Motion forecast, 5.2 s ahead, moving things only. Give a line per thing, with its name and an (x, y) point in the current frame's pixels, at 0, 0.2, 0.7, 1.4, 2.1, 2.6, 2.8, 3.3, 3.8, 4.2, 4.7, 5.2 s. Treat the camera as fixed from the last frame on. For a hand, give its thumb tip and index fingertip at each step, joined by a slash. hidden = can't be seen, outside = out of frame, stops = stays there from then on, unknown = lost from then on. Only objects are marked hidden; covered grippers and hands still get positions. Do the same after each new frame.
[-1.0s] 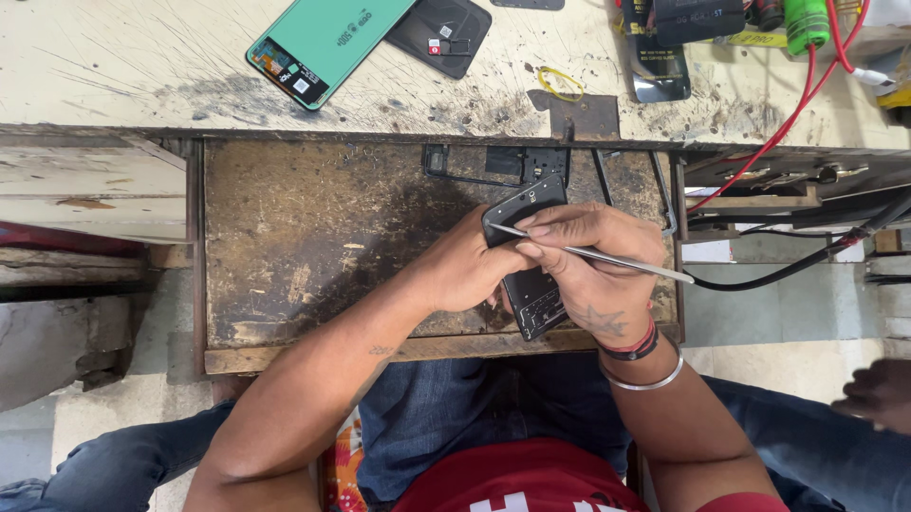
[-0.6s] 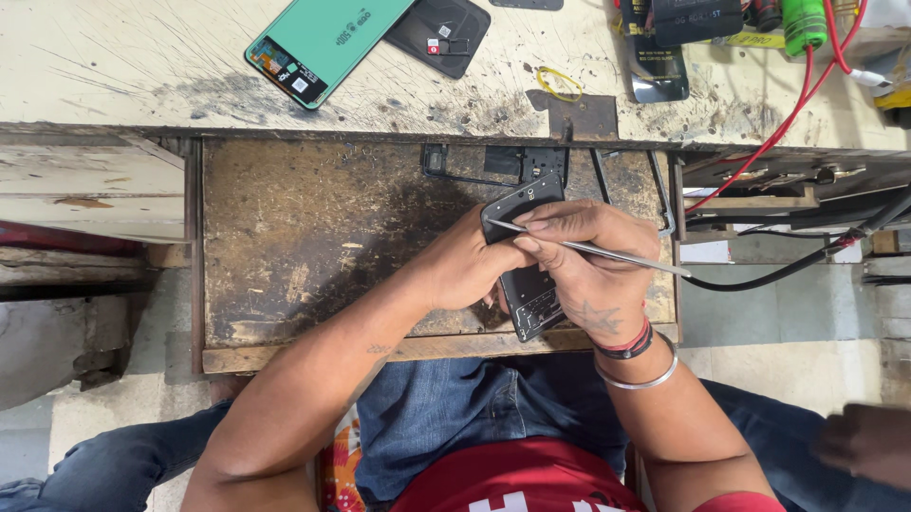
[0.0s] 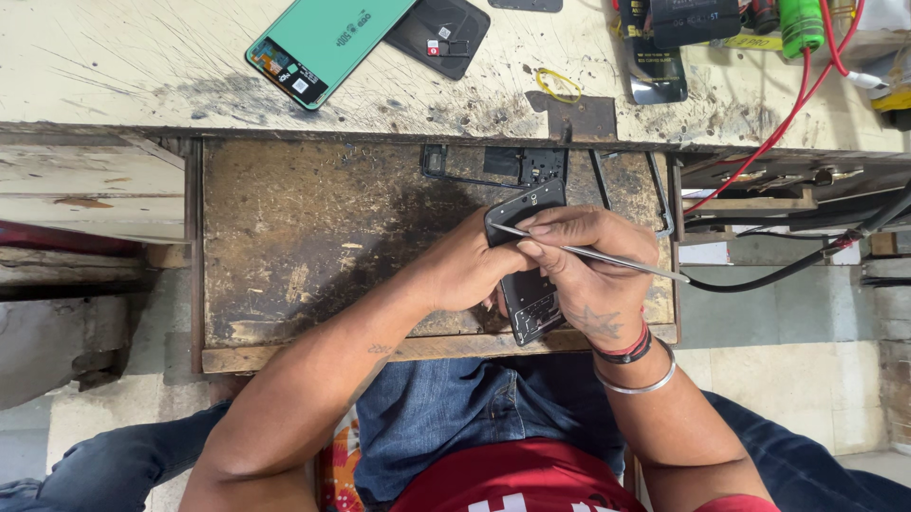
left hand: (534, 253)/(559, 229) (535, 251)/(552, 239) (533, 250)/(538, 253) (532, 251)/(552, 239) (531, 252)/(557, 234) (532, 252)/(550, 245) (537, 253)/(543, 257) stops

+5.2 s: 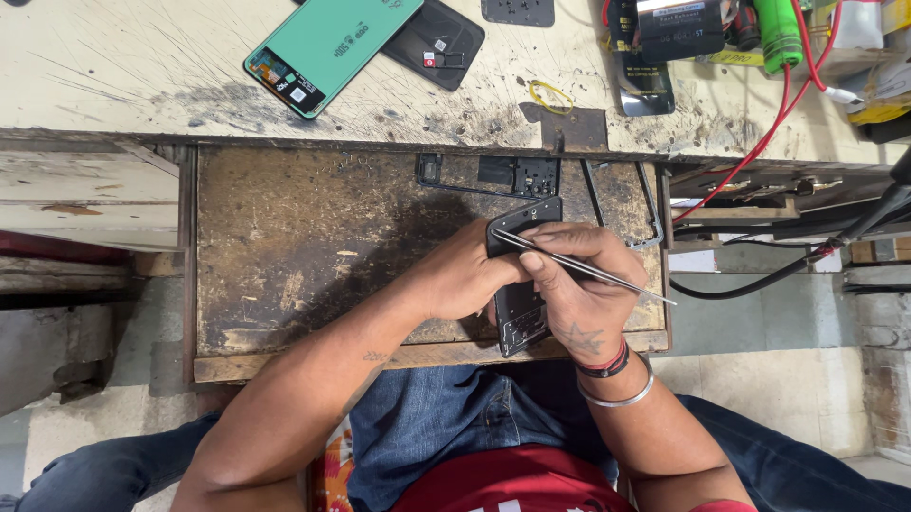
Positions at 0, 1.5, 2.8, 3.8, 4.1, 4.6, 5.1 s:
black phone chassis: (521, 277) (516, 272) (495, 294) stops
long metal tweezers: (585, 267) (641, 302) (496, 317) (488, 327) (498, 327) (500, 331) (483, 329)
left hand: (537, 265)/(539, 264) (520, 249)/(555, 258) (408, 268)/(507, 238) (414, 278)/(504, 243) stops
right hand: (528, 255)/(544, 245) (605, 326)/(636, 234) (491, 324)/(479, 297) (484, 334)/(469, 310) (485, 337)/(463, 314) (507, 345)/(467, 312) (478, 344)/(468, 309)

